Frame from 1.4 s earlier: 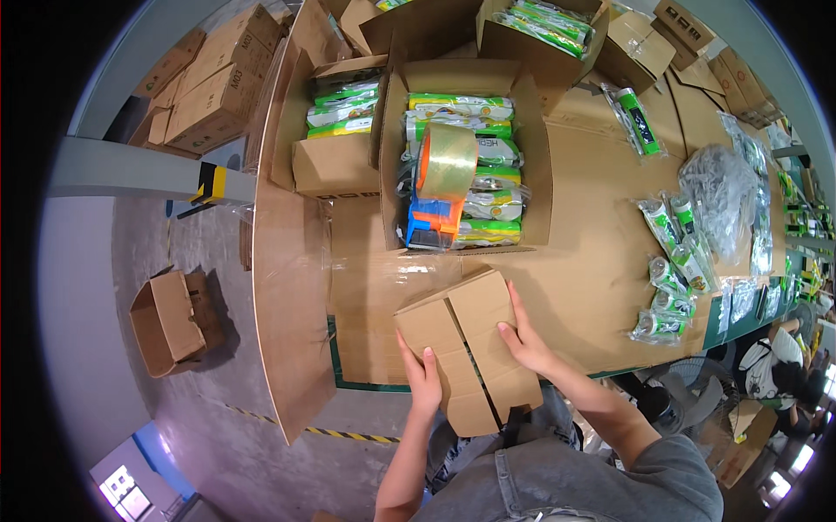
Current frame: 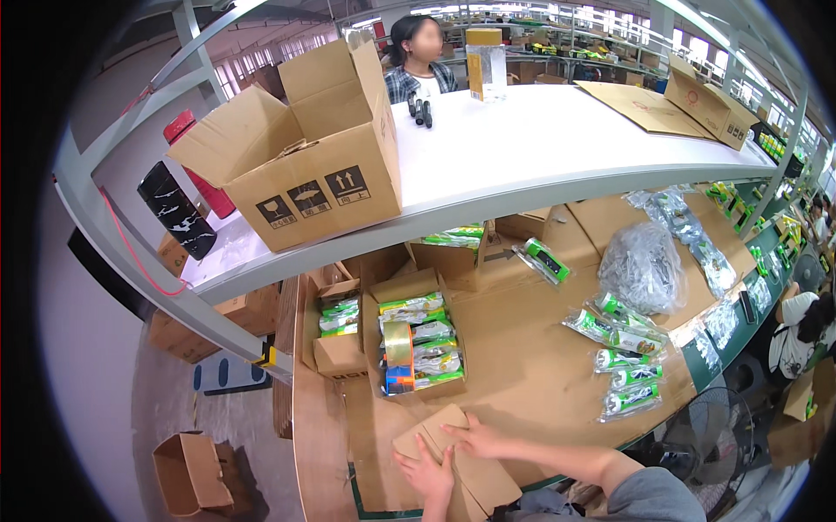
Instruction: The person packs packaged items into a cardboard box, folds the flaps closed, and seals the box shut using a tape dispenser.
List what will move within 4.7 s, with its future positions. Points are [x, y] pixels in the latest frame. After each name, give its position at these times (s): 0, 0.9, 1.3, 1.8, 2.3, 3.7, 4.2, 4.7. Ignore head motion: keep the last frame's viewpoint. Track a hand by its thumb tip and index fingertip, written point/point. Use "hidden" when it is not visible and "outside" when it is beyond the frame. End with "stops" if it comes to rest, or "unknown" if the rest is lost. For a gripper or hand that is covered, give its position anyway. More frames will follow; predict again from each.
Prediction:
blue and orange tape dispenser: [398, 358] [398, 358] [399, 361] [358, 356] [386, 407] [460, 491] [469, 493] [487, 475]
right hand: [462, 441]/[448, 425] [376, 342]/[393, 319] [377, 338]/[393, 320] [358, 365]/[353, 336] [389, 448]/[376, 431] [467, 515]/[472, 506] [510, 496]/[506, 483] [418, 416]/[418, 412]

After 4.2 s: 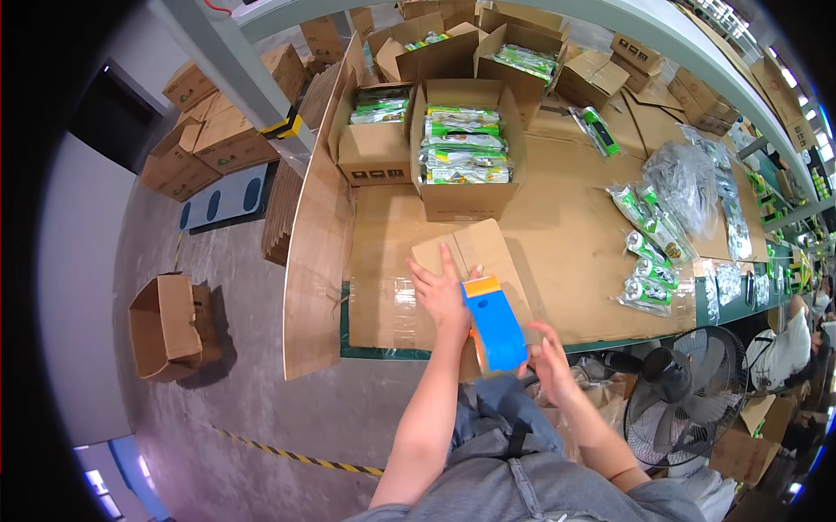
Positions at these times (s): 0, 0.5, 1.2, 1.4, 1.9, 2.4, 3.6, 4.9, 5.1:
small closed cardboard box: [472, 290] [471, 293] [473, 296] [472, 297] [462, 304] [475, 295] stops
blue and orange tape dispenser: [494, 326] [515, 310] [515, 310] [515, 310] [515, 310] [515, 310] [507, 320] [498, 375] [506, 368]
left hand: [478, 269]/[442, 246] [479, 274]/[443, 249] [475, 278]/[440, 251] [470, 280]/[435, 253] [460, 284]/[427, 255] [466, 307]/[458, 281] [532, 360]/[511, 346] [501, 409]/[507, 403] [515, 406]/[510, 400]
right hand: [541, 340]/[531, 327] [444, 228]/[444, 225] [433, 247]/[438, 241] [434, 253]/[429, 247] [425, 245]/[433, 243] [434, 236]/[445, 238] [435, 231]/[449, 234] [434, 234]/[449, 242] [433, 233]/[448, 241]

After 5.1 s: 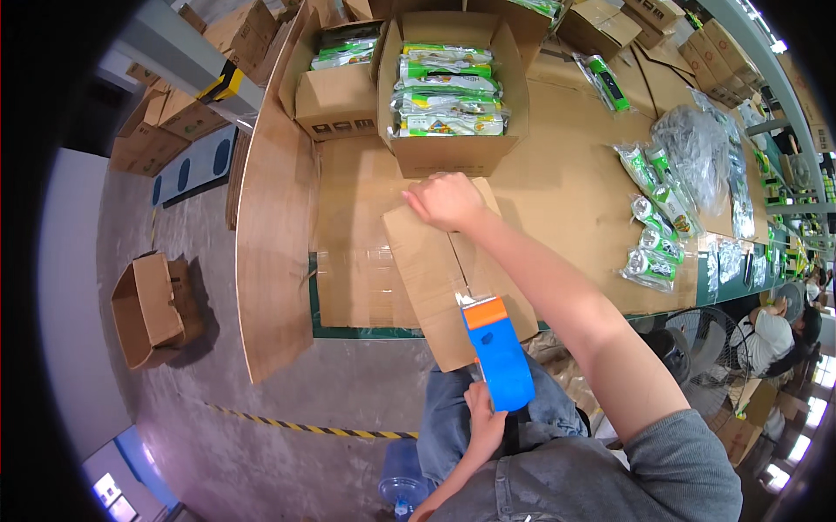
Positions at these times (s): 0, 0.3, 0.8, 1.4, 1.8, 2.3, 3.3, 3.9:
blue and orange tape dispenser: [496, 354] [498, 355] [493, 375] [504, 385] [509, 393] [506, 393] [534, 376] [500, 399]
left hand: [506, 397]/[500, 387] [518, 406]/[499, 393] [518, 420]/[506, 411] [524, 436]/[519, 425] [526, 445]/[519, 435] [519, 443]/[510, 432] [449, 321]/[418, 296] [491, 333]/[474, 308]
right hand: [409, 196]/[428, 203] [409, 196]/[428, 204] [409, 196]/[429, 203] [409, 194]/[426, 194] [412, 206]/[428, 204] [502, 255]/[511, 235] [569, 375]/[539, 318] [523, 395]/[508, 349]

